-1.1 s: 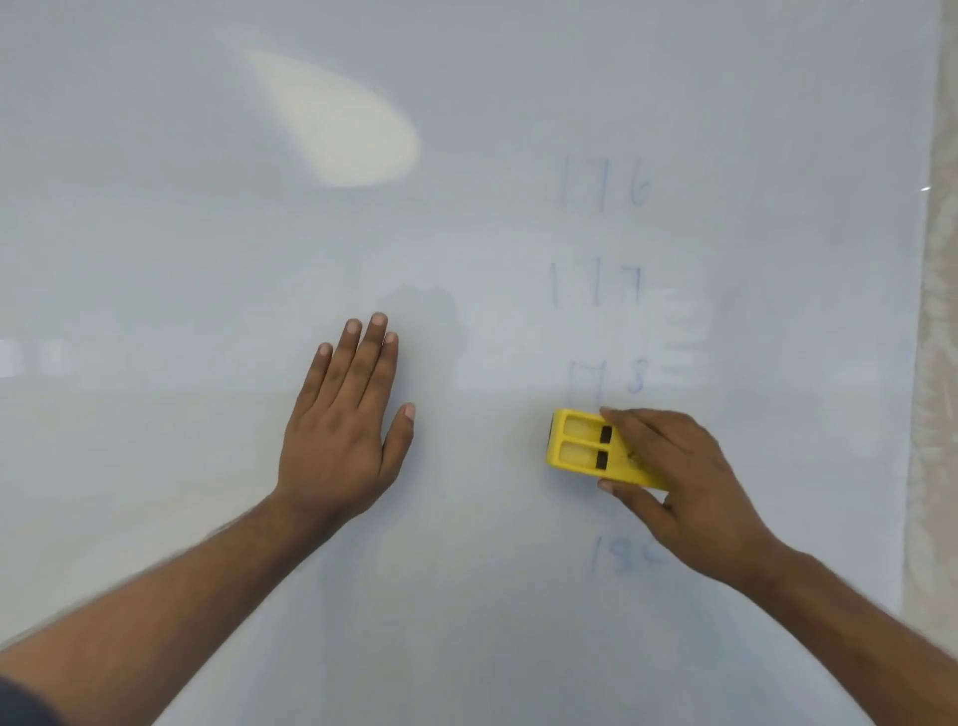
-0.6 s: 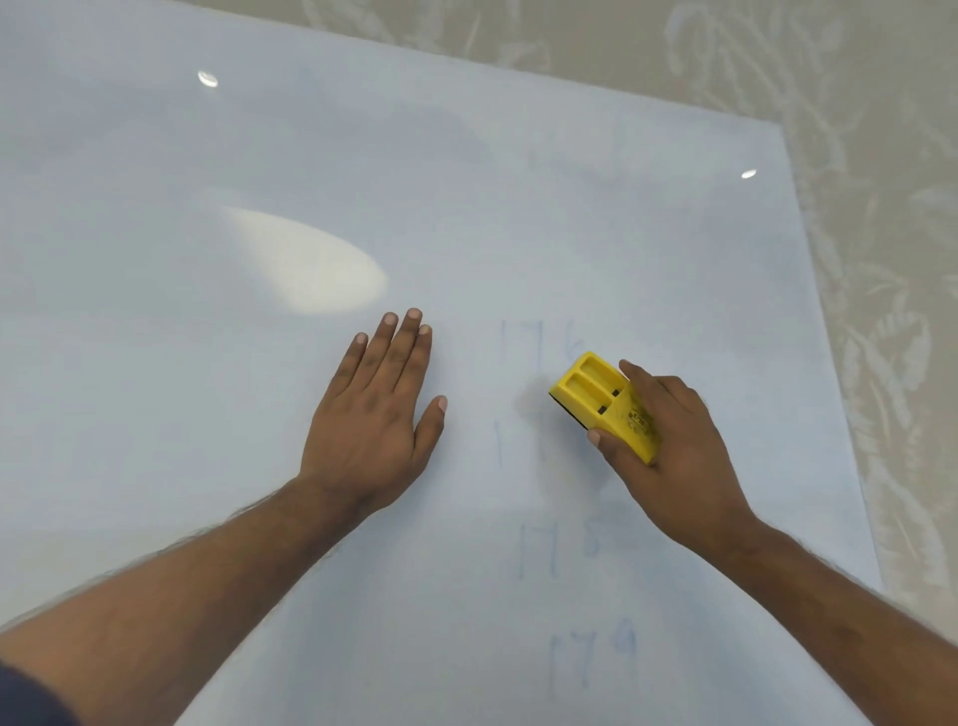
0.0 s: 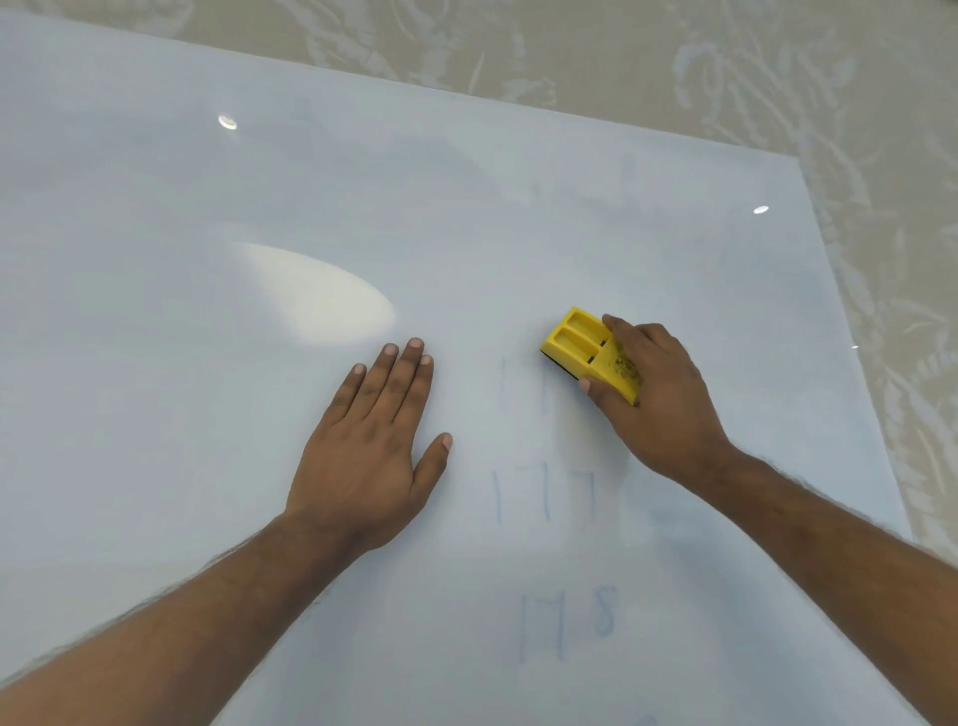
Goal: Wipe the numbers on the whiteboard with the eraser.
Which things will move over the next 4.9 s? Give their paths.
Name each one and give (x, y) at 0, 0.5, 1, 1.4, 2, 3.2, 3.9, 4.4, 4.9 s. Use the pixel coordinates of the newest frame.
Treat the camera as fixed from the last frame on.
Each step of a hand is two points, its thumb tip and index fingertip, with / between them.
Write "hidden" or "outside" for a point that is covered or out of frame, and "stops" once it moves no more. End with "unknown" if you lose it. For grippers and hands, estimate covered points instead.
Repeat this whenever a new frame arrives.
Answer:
yellow whiteboard eraser: (603, 362) (560, 340) (589, 369) (548, 415) (547, 449) (602, 527) (604, 600) outside outside
left hand: (437, 429)/(415, 355) (436, 419)/(411, 350) (432, 426)/(410, 357) (432, 433)/(411, 364) (430, 462)/(406, 392) (420, 551)/(398, 472) (421, 653)/(395, 562) (422, 683)/(393, 588) outside/(394, 632)
right hand: (587, 376)/(605, 318) (551, 359)/(562, 301) (577, 385)/(584, 324) (550, 441)/(544, 377) (546, 480)/(544, 412) (592, 552)/(589, 481) (604, 622)/(588, 551) outside/(581, 698) outside/(570, 683)

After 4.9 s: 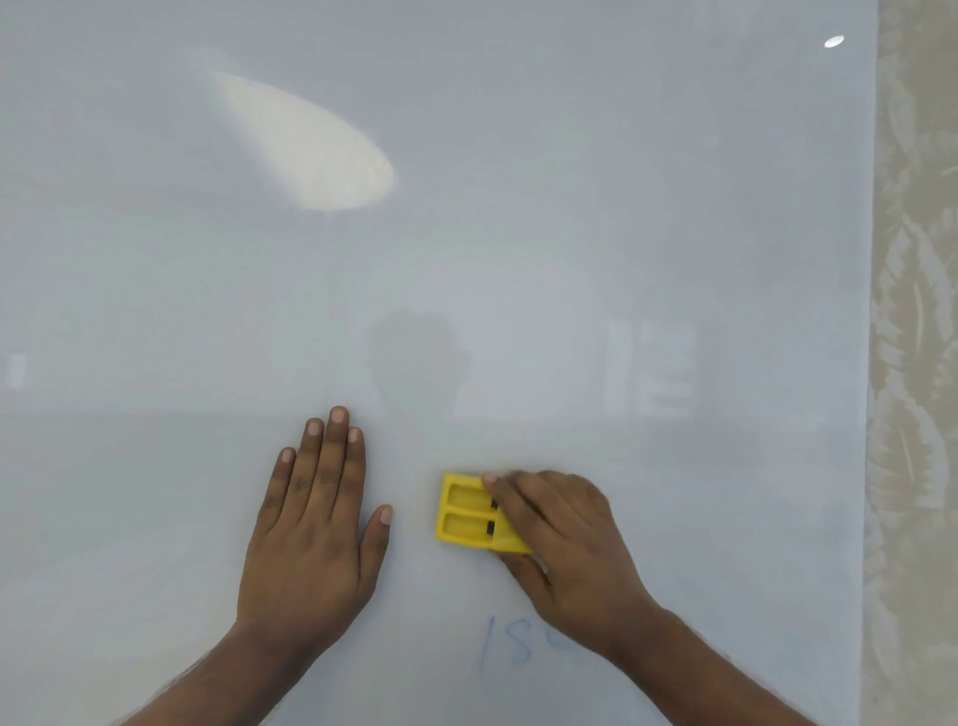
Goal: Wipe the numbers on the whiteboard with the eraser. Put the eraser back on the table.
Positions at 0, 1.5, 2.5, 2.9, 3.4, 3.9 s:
yellow whiteboard eraser: (506, 515) (623, 535) outside outside outside hidden
left hand: (375, 501)/(343, 427) (387, 598)/(362, 522) outside outside outside unknown
right hand: (503, 535)/(496, 473) (616, 562)/(617, 504) outside/(673, 720) outside unknown

